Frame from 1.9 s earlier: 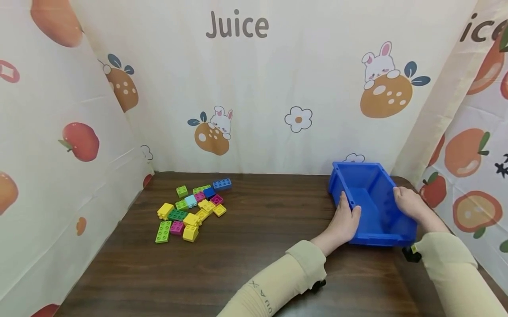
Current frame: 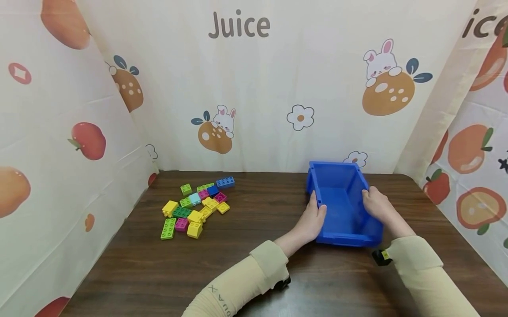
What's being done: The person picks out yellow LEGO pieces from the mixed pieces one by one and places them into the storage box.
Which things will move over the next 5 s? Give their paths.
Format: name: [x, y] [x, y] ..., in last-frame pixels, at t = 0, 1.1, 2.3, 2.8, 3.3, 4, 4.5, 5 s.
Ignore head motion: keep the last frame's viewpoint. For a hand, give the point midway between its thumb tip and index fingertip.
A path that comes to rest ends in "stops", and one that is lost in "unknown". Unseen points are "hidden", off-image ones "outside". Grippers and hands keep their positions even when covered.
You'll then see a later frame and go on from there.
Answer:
blue plastic storage box: [342, 203] [323, 205] [299, 208] [292, 209] [286, 211] stops
left hand: [321, 198] [299, 199] [274, 202] [267, 204] [261, 207] stops
right hand: [369, 192] [349, 195] [322, 193] [315, 194] [309, 196] [311, 194] [305, 180] [300, 180]

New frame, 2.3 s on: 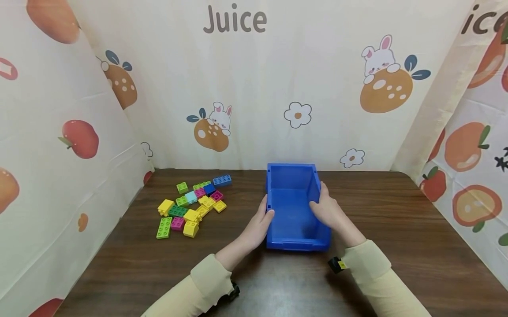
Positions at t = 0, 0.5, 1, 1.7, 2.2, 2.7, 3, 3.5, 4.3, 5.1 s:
blue plastic storage box: [296, 206] [289, 208] [283, 209] stops
left hand: [271, 201] [264, 203] [258, 206] [257, 205] [256, 206] [255, 207] [255, 207] [255, 209] [221, 229] [192, 230]
right hand: [319, 191] [312, 192] [306, 194] [308, 193] [302, 178] [297, 178] stops

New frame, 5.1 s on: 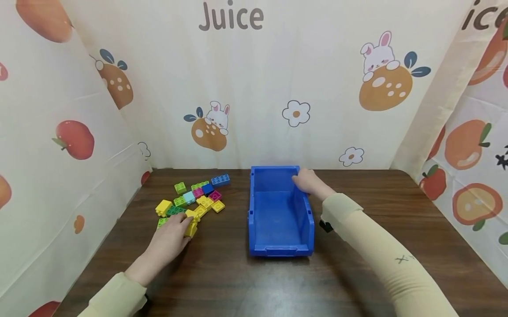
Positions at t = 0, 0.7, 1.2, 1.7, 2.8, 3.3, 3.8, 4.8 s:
yellow LEGO brick: [191, 229] [193, 228] [193, 227] [196, 224] [224, 204] [253, 205] [272, 208] [290, 227]
left hand: [190, 230] [194, 233] [194, 232] [197, 226] [227, 206] [258, 211] [277, 213] [291, 231]

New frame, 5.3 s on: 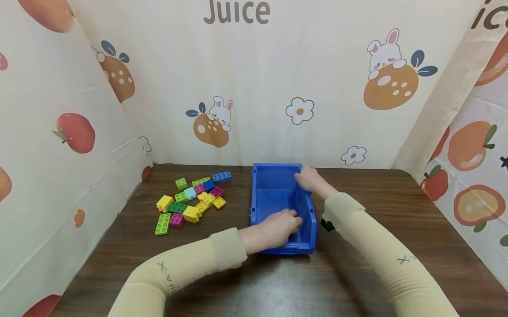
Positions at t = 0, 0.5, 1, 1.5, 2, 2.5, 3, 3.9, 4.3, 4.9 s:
left hand: [298, 230] [299, 229] [299, 229] [299, 229] [290, 210] [273, 207] [242, 203] [199, 210] [197, 216] [198, 216]

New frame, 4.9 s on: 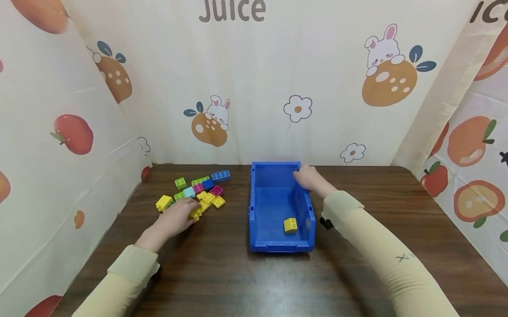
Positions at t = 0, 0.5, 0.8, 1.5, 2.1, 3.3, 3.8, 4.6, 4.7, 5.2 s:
yellow LEGO brick: [195, 213] [198, 211] [200, 208] [213, 205] [233, 201] [270, 213] [273, 216] [274, 220] [274, 222] [274, 228]
left hand: [197, 216] [200, 214] [202, 210] [215, 208] [237, 200] [274, 216] [277, 221] [278, 226] stops

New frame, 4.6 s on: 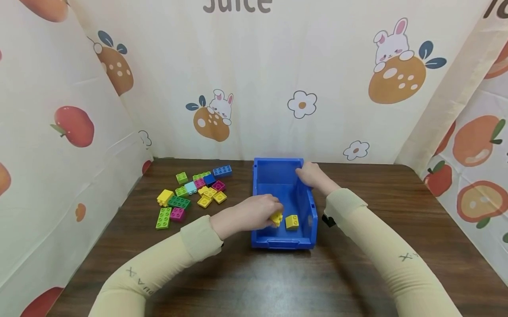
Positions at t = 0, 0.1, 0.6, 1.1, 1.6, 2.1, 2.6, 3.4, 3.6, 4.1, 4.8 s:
yellow LEGO brick: [276, 217] [276, 219] [276, 225] [278, 228] hidden hidden hidden [274, 225] stops
left hand: [280, 223] [280, 224] [279, 227] [281, 226] [285, 224] [285, 227] [287, 225] [283, 196] [276, 192] [255, 188] [215, 182]

